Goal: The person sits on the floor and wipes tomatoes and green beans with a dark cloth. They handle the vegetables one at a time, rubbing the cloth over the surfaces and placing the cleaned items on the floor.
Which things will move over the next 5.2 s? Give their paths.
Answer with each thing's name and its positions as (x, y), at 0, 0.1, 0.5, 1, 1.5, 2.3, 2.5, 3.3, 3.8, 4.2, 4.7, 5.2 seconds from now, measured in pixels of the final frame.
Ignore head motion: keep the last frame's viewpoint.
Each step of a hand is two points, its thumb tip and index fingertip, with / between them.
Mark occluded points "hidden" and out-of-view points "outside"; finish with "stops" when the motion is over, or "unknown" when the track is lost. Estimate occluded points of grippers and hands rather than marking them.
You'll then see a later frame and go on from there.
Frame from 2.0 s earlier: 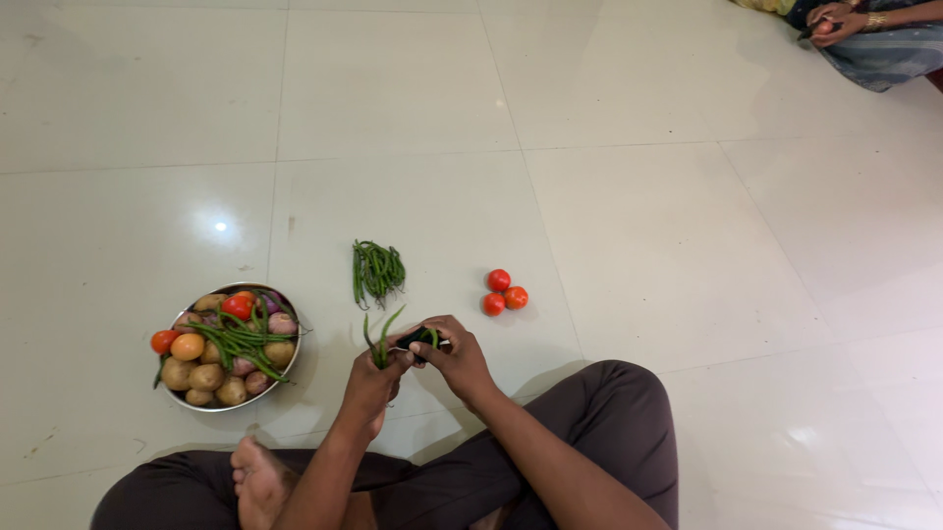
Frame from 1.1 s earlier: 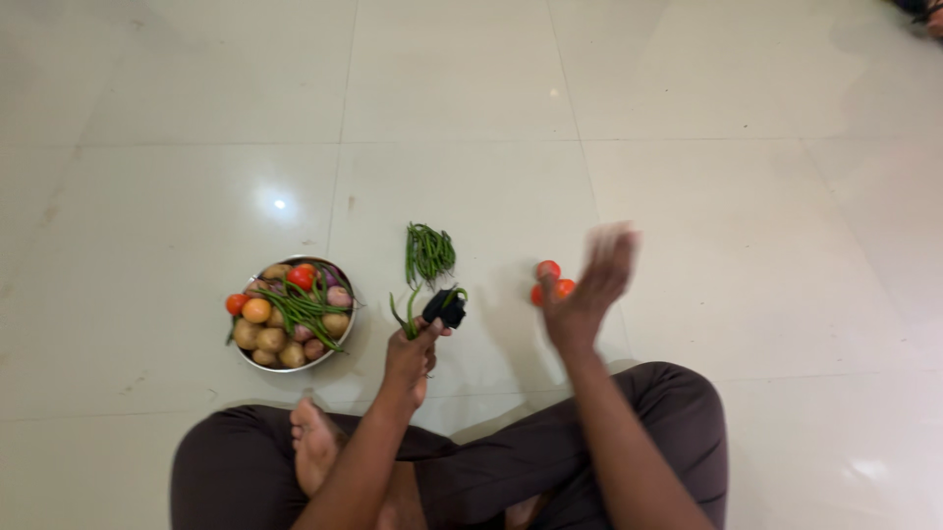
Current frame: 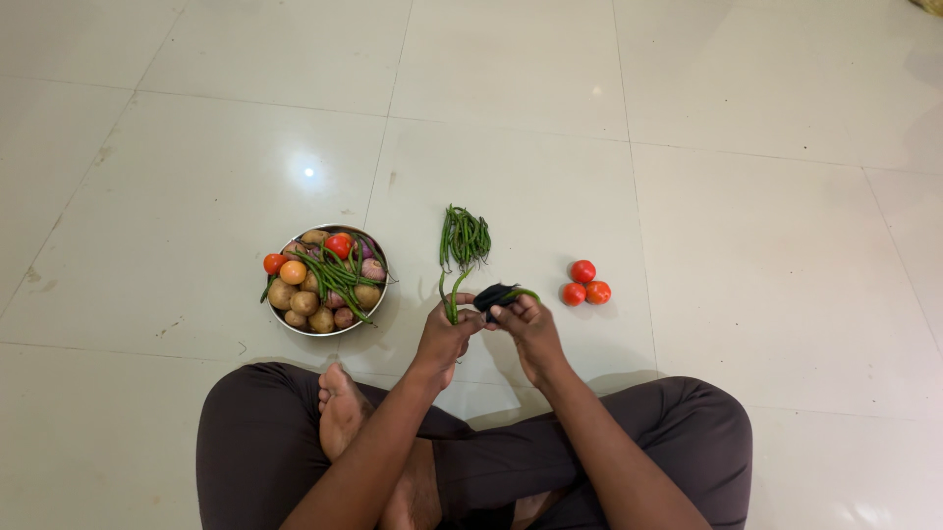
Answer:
dark cloth: (494, 299) (496, 301) (492, 303) (494, 308) (497, 301) (497, 302) (513, 293) (527, 286) (530, 285) (535, 275) (499, 294) (490, 300)
curved green bean: (513, 296) (518, 301) (513, 293) (509, 288) (509, 287) (518, 296) (510, 302) (454, 296) (431, 235) (427, 244) stops
long light green bean: (455, 290) (455, 289) (453, 289) (459, 287) (459, 288) (462, 287) (463, 287) (430, 293) (443, 291) (455, 289) (471, 286) (500, 291)
dark green bean: (442, 290) (441, 289) (439, 289) (450, 295) (447, 294) (444, 288) (443, 290) (422, 292) (412, 224) (418, 226) (448, 294) (472, 303)
left hand: (483, 317)/(477, 301) (485, 317)/(474, 302) (486, 325)/(473, 304) (493, 324)/(470, 306) (491, 328)/(475, 302) (481, 319)/(474, 301) (483, 319)/(474, 304) (452, 312)/(451, 313) (430, 245)/(421, 246) (430, 240)/(428, 239) (463, 315)/(474, 303) (480, 316)/(481, 318)
right hand: (497, 309)/(494, 300) (495, 309)/(496, 300) (494, 315)/(493, 307) (490, 320)/(491, 308) (495, 310)/(494, 300) (495, 314)/(495, 307) (508, 302)/(507, 294) (529, 291)/(529, 271) (529, 289)/(528, 275) (531, 288)/(533, 274) (508, 300)/(499, 290) (491, 309)/(491, 297)

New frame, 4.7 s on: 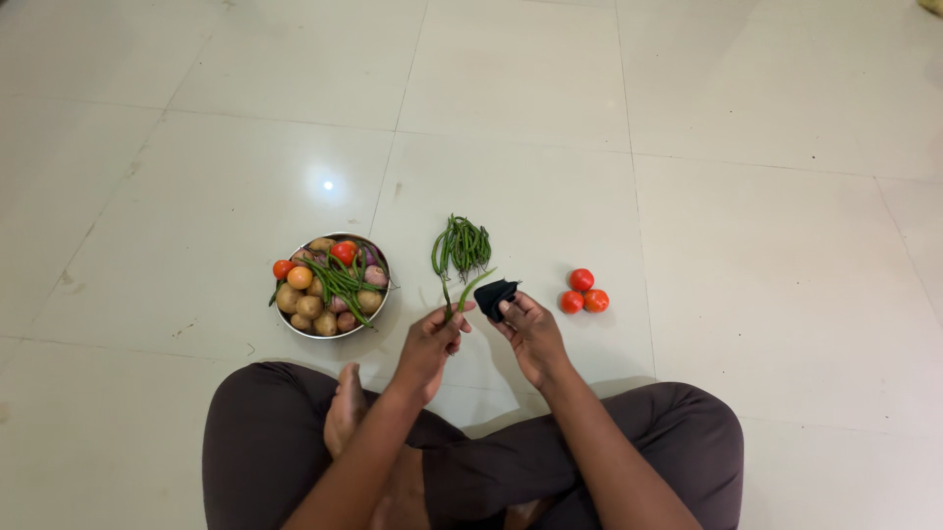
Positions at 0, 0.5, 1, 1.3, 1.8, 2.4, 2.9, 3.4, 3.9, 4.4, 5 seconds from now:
dark cloth: (495, 297) (487, 304) (505, 288) (488, 301) (529, 283) (514, 287) (482, 304) (541, 273) (486, 301) (504, 293) (487, 308)
long light green bean: (469, 290) (497, 295) (510, 286) (508, 285) (515, 298) (509, 295) (499, 282) (510, 297) stops
dark green bean: (446, 297) (471, 307) (472, 299) (467, 298) (468, 307) (458, 308) stops
left hand: (460, 317)/(472, 306) (477, 319)/(479, 321) (477, 323)/(483, 325) (477, 321)/(477, 328) (484, 327)/(483, 329) (483, 329)/(474, 327) (478, 327)/(469, 325) (482, 327)/(476, 329) (474, 320)/(473, 326) (477, 323)/(479, 325) (478, 330)/(469, 328)
right hand: (504, 304)/(496, 295) (488, 312)/(488, 302) (506, 294)/(508, 285) (485, 311)/(485, 303) (533, 280)/(532, 277) (522, 282)/(517, 282) (484, 309)/(480, 303) (551, 272)/(544, 273) (488, 307)/(482, 301) (505, 297)/(502, 290) (483, 318)/(481, 311)

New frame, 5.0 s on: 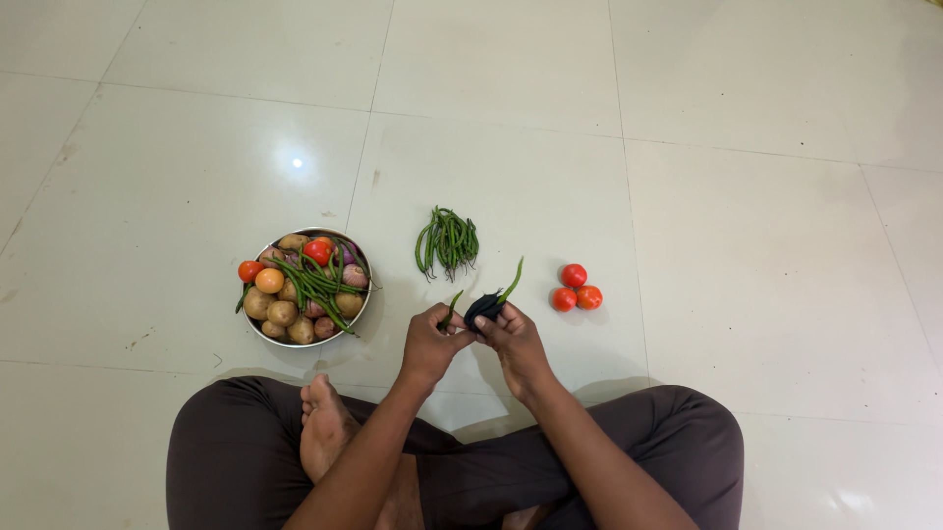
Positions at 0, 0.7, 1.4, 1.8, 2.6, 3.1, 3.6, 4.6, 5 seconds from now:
dark cloth: (485, 309) (485, 309) (581, 265) (477, 306) (499, 300) (496, 303) (540, 280) (535, 274) (517, 285)
long light green bean: (508, 291) (508, 288) (497, 282) (501, 288) (500, 299) (488, 317) (427, 243) (434, 246) hidden
dark green bean: (451, 308) (451, 310) (445, 305) (445, 300) (447, 306) (461, 321) (441, 286) (405, 221) (443, 290)
left hand: (476, 333)/(466, 330) (475, 332)/(463, 330) (478, 326)/(467, 327) (469, 319)/(469, 327) (478, 333)/(465, 330) (480, 343)/(469, 341) (436, 269)/(418, 267) (419, 240)/(420, 238) (448, 313)/(455, 301)
right hand: (481, 320)/(478, 312) (480, 318)/(477, 310) (590, 264)/(580, 261) (482, 312)/(476, 309) (501, 297)/(494, 298) (494, 296)/(488, 298) (544, 272)/(540, 273) (548, 271)/(535, 270) (540, 287)/(525, 281)

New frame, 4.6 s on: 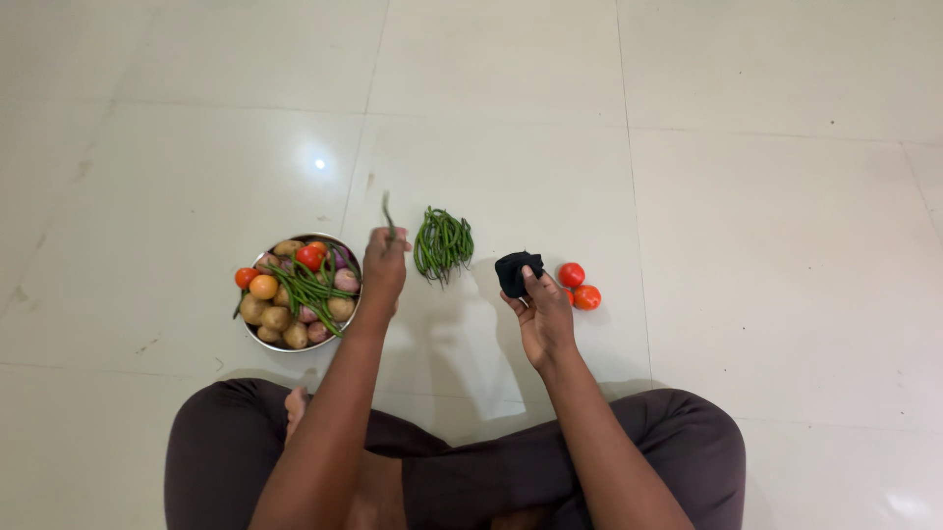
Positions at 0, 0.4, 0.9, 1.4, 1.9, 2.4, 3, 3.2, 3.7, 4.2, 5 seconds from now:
dark cloth: (517, 272) (498, 284) (470, 301) (493, 292) (506, 293) (486, 301) (490, 293) (475, 306) (506, 285) (483, 297) (521, 284)
dark green bean: (389, 219) (418, 292) (474, 288) (488, 291) (490, 299) (492, 290) (487, 291) (488, 284) (483, 293) (492, 283) (484, 302)
left hand: (403, 239)/(406, 236) (426, 313)/(434, 301) (467, 322)/(452, 309) (468, 324)/(474, 331) (468, 326)/(471, 332) (466, 328)/(459, 331) (466, 323)/(473, 328) (466, 326)/(465, 330) (466, 324)/(461, 330) (460, 317)/(467, 324) (462, 323)/(457, 328)
right hand: (530, 269)/(518, 267) (521, 286)/(506, 279) (473, 308)/(466, 308) (491, 294)/(486, 293) (510, 286)/(502, 286) (488, 299)/(481, 301) (487, 297)/(481, 301) (475, 306)/(470, 308) (507, 283)/(500, 282) (480, 300)/(473, 302) (522, 278)/(517, 278)

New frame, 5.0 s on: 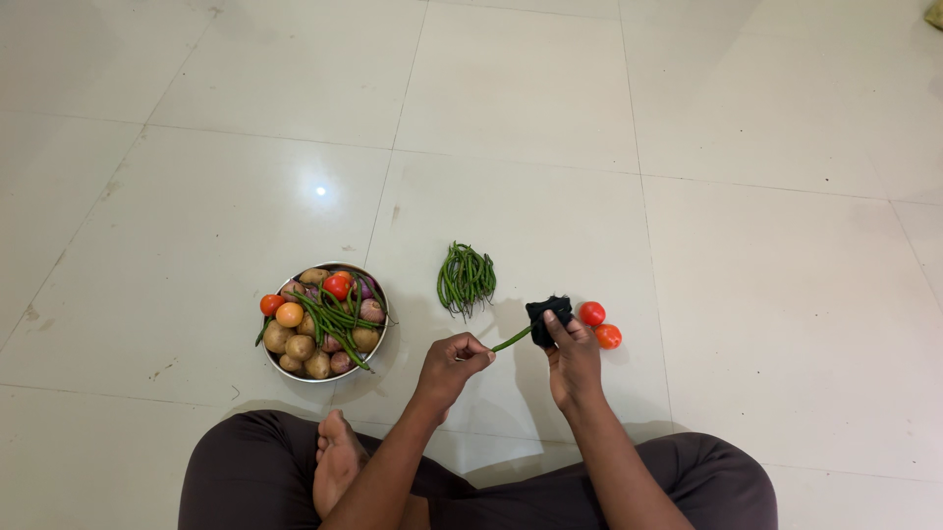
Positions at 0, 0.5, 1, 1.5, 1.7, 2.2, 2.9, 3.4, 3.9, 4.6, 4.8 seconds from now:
dark cloth: (550, 319) (503, 336) (504, 334) (552, 316) (565, 311) (567, 307) (566, 306) (604, 298) (576, 310) (559, 310) (559, 310)
dark green bean: (517, 337) (511, 316) (514, 324) (484, 338) (453, 304) (439, 275) (443, 270) (445, 279) stops
left hand: (492, 357)/(486, 362) (484, 348)/(482, 348) (496, 358)/(492, 360) (477, 361)/(470, 360) (454, 325)/(442, 328) (441, 295)/(426, 290) (433, 283)/(437, 264) (440, 275)/(435, 258) (265, 326)/(258, 324) (365, 357)/(380, 347) (370, 362)/(373, 340)
right hand: (551, 313)/(546, 313) (510, 337)/(501, 338) (505, 335)/(497, 335) (555, 309)/(547, 307) (569, 304)/(562, 302) (571, 299)/(564, 299) (569, 299)/(564, 298) (611, 296)/(605, 292) (580, 307)/(577, 306) (564, 305)/(560, 306) (564, 306)/(559, 306)

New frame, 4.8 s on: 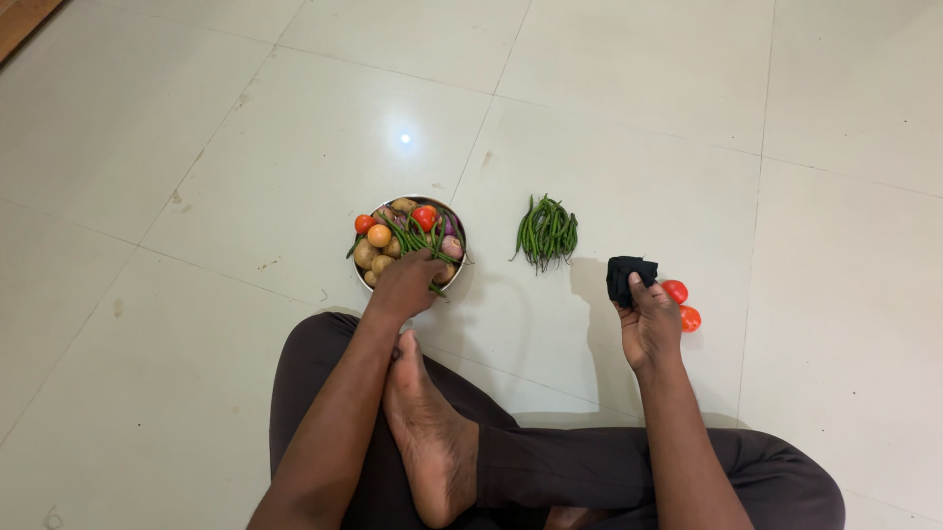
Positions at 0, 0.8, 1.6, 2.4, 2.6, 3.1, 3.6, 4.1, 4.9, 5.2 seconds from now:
dark cloth: (631, 280) (631, 278) (628, 277) (562, 302) (573, 296) (574, 295) (557, 305) (576, 296) (574, 300) (582, 304)
long wavy green bean: (415, 250) (405, 222) (359, 227) (574, 273) (588, 259) (586, 256) (544, 270) (512, 264) (553, 283) (563, 288)
short green bean: (413, 253) (396, 222) (346, 224) (563, 281) (570, 279) (531, 268) (524, 273) (505, 266) (541, 295) (547, 297)
left hand: (433, 297)/(439, 276) (408, 236)/(400, 232) (332, 215)/(333, 216) (547, 309)/(552, 298) (547, 328)/(564, 303) (535, 299)/(530, 282) (536, 292)/(548, 290) (522, 271)/(523, 270) (548, 306)/(563, 295) (550, 302)/(565, 297)
right hand: (637, 276)/(631, 276) (637, 274)/(632, 276) (635, 271)/(630, 274) (568, 294)/(556, 293) (572, 292)/(565, 292) (570, 294)/(564, 294) (543, 307)/(559, 314) (574, 298)/(571, 288) (557, 294)/(566, 281) (561, 295)/(567, 292)

